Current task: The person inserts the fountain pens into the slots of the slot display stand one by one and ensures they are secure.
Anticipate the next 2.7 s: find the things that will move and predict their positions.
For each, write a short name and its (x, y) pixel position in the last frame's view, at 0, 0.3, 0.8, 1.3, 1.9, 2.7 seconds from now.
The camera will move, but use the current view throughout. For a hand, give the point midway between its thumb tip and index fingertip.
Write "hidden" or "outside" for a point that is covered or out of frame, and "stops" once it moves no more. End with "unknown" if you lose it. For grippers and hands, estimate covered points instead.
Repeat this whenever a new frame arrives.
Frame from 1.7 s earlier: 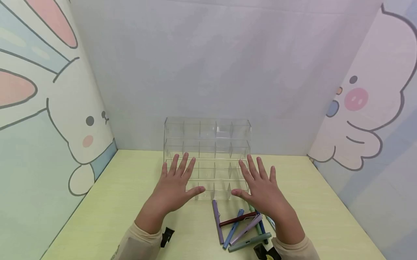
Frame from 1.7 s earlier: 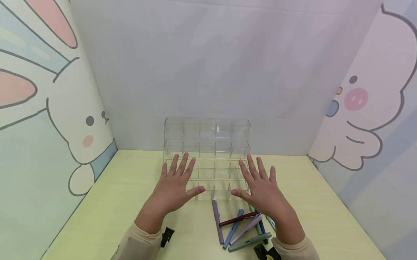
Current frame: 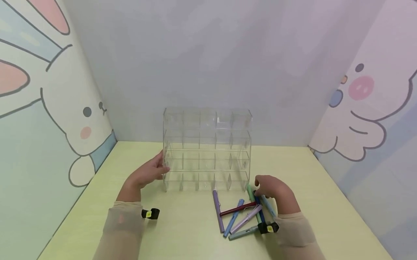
dark blue fountain pen: (259, 208) (259, 209) (260, 206) (266, 197) (253, 170) (236, 127)
right hand: (257, 193) (256, 195) (256, 193) (257, 184) (260, 156) (250, 113)

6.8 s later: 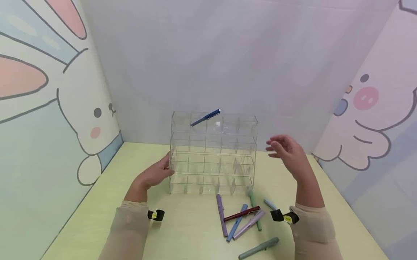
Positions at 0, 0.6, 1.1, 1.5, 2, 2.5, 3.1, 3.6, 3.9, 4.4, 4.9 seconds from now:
pale blue fountain pen: (272, 207) (272, 207) (278, 211) (280, 208) (282, 201) (267, 183) (259, 171) (249, 164) (249, 149) (248, 118) (242, 108)

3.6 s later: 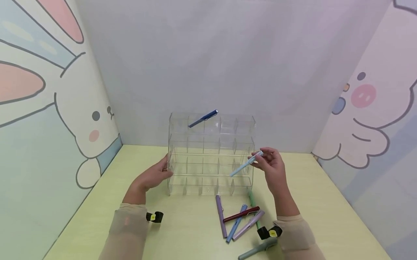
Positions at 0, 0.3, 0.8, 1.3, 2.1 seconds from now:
pale blue fountain pen: (246, 164) (246, 149) (244, 118) (238, 108) (221, 120)
right hand: (261, 154) (261, 138) (259, 108) (253, 96) (236, 107)

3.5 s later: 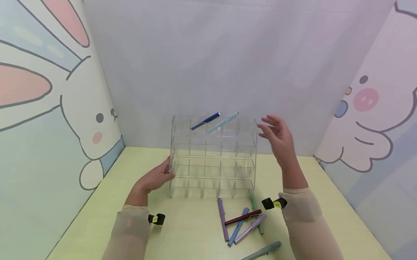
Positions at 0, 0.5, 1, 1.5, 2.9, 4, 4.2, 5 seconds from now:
light green fountain pen: (257, 214) (257, 214) (257, 214) (257, 214) (270, 200) (262, 166) (265, 161) (266, 140)
right hand: (266, 121) (276, 149) (269, 171) (258, 195) (265, 187) (276, 157) (281, 154) (285, 132)

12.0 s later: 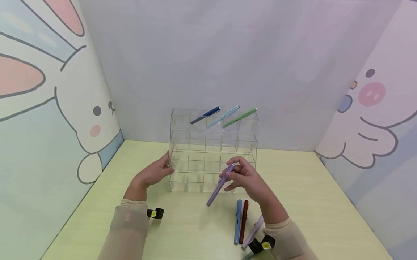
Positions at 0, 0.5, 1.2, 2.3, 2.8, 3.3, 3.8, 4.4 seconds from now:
purple fountain pen: (220, 186) (223, 173) (226, 171) (224, 130) (215, 129) (205, 138) stops
right hand: (228, 173) (235, 163) (237, 161) (237, 117) (226, 118) (216, 127) (215, 128) (221, 126)

